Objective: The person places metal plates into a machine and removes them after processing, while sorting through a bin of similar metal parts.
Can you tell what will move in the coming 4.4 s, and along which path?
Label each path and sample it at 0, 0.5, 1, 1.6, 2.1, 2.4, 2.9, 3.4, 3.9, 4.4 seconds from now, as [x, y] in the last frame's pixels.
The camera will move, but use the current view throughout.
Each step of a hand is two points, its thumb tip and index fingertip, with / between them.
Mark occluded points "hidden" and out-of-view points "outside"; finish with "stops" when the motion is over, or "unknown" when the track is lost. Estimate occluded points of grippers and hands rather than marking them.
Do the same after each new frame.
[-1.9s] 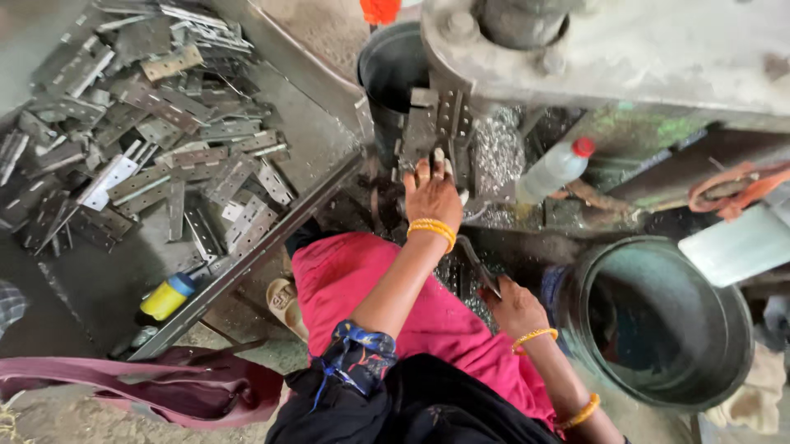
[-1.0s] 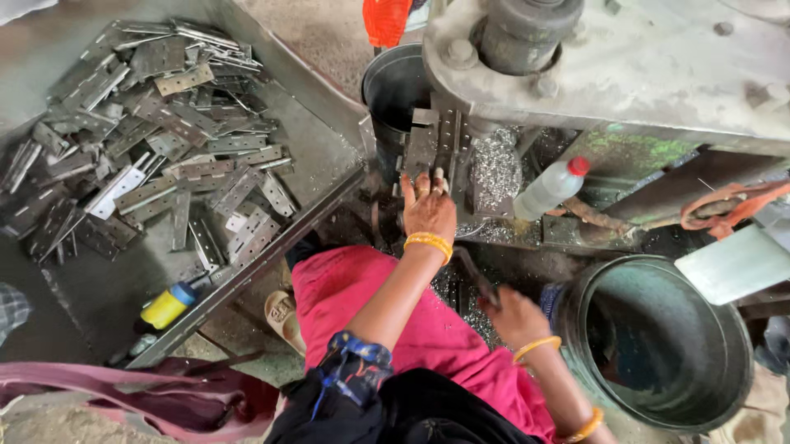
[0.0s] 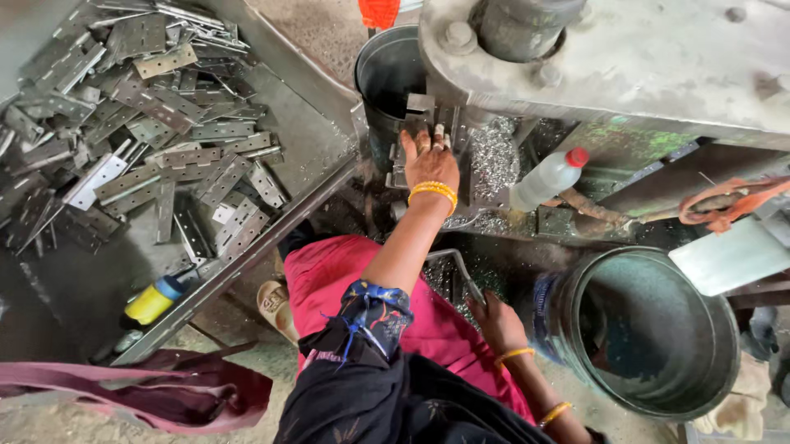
bent metal lever handle: [468, 276] [477, 259] [480, 260] [470, 273] [471, 269] [471, 275] [478, 282] [470, 275] [477, 273] [479, 263]
perforated steel hinge plate: [443, 126] [419, 194] [436, 164] [441, 163] [439, 155] [442, 141] [455, 143] hidden hidden hidden
perforated steel hinge plate: [222, 180] [222, 180] [222, 180] [222, 180] [222, 180] [222, 180] [222, 180] [213, 192] [295, 175] [451, 200]
left hand: [444, 160]/[442, 136] [446, 224]/[449, 196] [443, 193]/[443, 179] [444, 193]/[442, 174] [435, 186]/[436, 168] [440, 182]/[439, 169] [440, 173]/[437, 148] [244, 188]/[234, 182] [291, 176]/[292, 170] [455, 214]/[446, 195]
right hand: [470, 299]/[483, 305] [473, 282]/[495, 274] [475, 284]/[493, 277] [476, 297]/[494, 297] [478, 298]/[496, 300] [476, 303]/[494, 305] [478, 306]/[496, 300] [491, 277]/[501, 267] [490, 276]/[502, 266] [477, 286]/[502, 274]

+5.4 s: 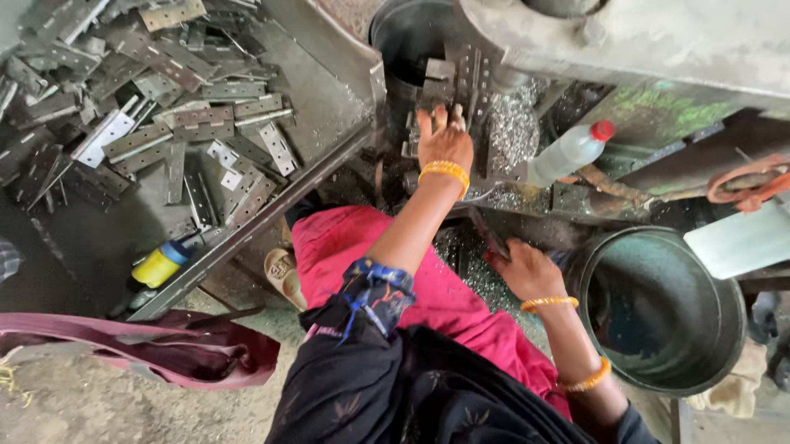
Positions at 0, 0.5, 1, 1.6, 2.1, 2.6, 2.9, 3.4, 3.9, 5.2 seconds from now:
bent metal lever handle: [485, 232] [482, 254] [479, 236] [484, 242] [486, 225] [484, 228] [485, 224] [484, 235] [481, 247] [488, 246]
perforated steel hinge plate: [462, 109] [465, 103] [473, 89] [484, 89] [506, 121] [473, 144] [465, 141] [463, 142] [464, 126] hidden
left hand: [456, 147]/[454, 136] [459, 136]/[459, 111] [462, 122]/[459, 101] [458, 121]/[463, 96] [488, 144]/[488, 129] [466, 179]/[455, 150] [457, 166]/[454, 136] [460, 167]/[452, 143] [458, 152]/[458, 130] [292, 169]/[285, 168]
right hand: [490, 265]/[509, 267] [482, 273]/[500, 276] [481, 261]/[498, 264] [483, 264]/[501, 265] [490, 249]/[510, 237] [487, 251]/[511, 240] [488, 250]/[512, 241] [488, 262]/[502, 262] [483, 269]/[493, 267] [491, 269]/[512, 272]

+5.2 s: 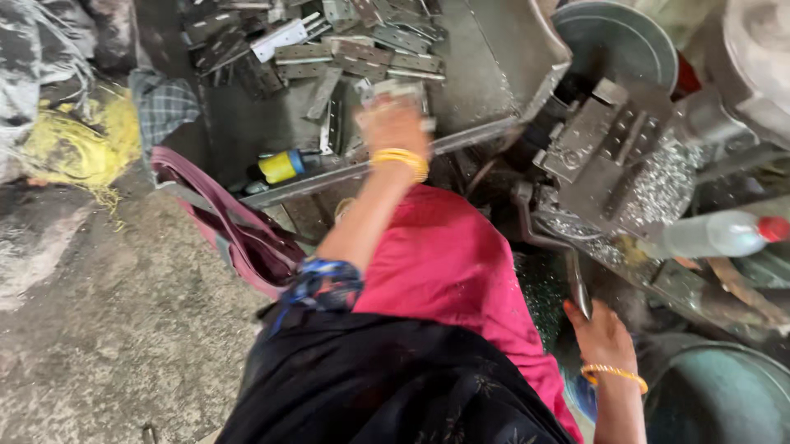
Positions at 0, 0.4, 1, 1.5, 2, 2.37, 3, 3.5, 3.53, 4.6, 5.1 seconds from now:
perforated steel hinge plate: [401, 105] [417, 87] [452, 79] [594, 176] [604, 157] [613, 142] [624, 125] [619, 134] [618, 133] [624, 145] [604, 152]
left hand: [424, 129]/[417, 126] [405, 103]/[402, 102] [454, 90]/[462, 83] [586, 211]/[578, 194] [589, 186]/[587, 176] [588, 181]/[588, 166] [597, 166]/[596, 148] [596, 162]/[597, 148] [597, 161]/[597, 147] [624, 190]/[619, 187] [592, 188]/[589, 179]
right hand: [570, 305]/[589, 318] [570, 305]/[589, 312] [570, 299]/[589, 304] [572, 295]/[596, 304] [567, 304]/[584, 314] [562, 304]/[584, 314] [560, 301]/[572, 311] [558, 301]/[572, 311] [561, 300]/[577, 312] [570, 292]/[595, 291] [564, 301]/[589, 299]

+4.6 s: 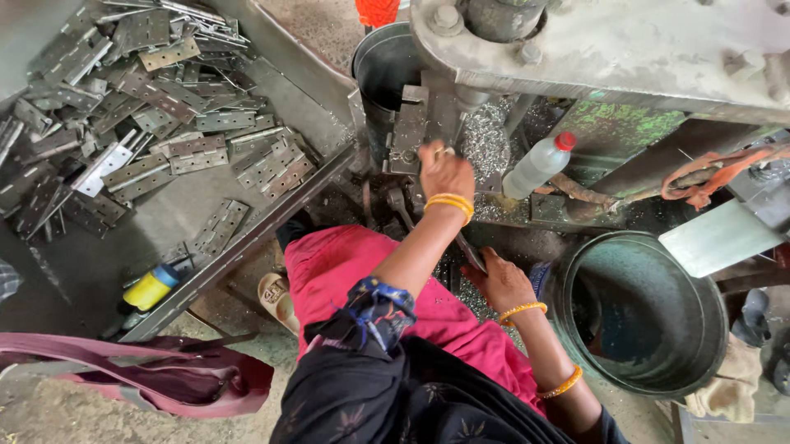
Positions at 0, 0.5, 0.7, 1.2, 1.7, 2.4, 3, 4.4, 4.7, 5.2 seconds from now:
perforated steel hinge plate: [222, 227] [222, 227] [222, 227] [222, 227] [222, 227] [222, 227] [222, 227] [448, 159] [437, 154] [442, 147]
left hand: [457, 171]/[455, 170] [436, 179]/[432, 173] [438, 184]/[431, 164] [433, 177]/[433, 162] [432, 160]/[431, 151] [439, 147]/[435, 128] [360, 173]/[365, 163] [460, 197]/[460, 168] [452, 196]/[439, 154] [442, 179]/[443, 150]
right hand: [463, 269]/[483, 259] [465, 278]/[486, 266] [468, 276]/[484, 274] [469, 278]/[485, 279] [468, 280]/[488, 284] [471, 276]/[490, 277] [475, 275]/[494, 268] [474, 270]/[492, 264] [473, 272]/[494, 263] [475, 284]/[491, 279]

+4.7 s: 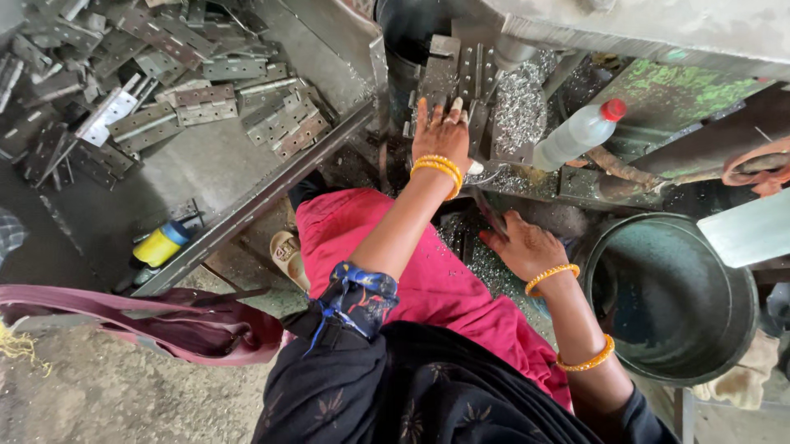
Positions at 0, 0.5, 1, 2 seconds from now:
bent metal lever handle: [490, 216] [484, 231] [480, 235] [494, 220]
perforated steel hinge plate: [459, 109] [465, 101] [464, 85] [474, 81]
left hand: [471, 157]/[461, 109] [462, 137]/[465, 104] [458, 128]/[461, 112] [459, 110]/[474, 81]
right hand: [486, 239]/[509, 231] [487, 252]/[503, 248] [481, 255]/[497, 255] [488, 249]/[506, 246]

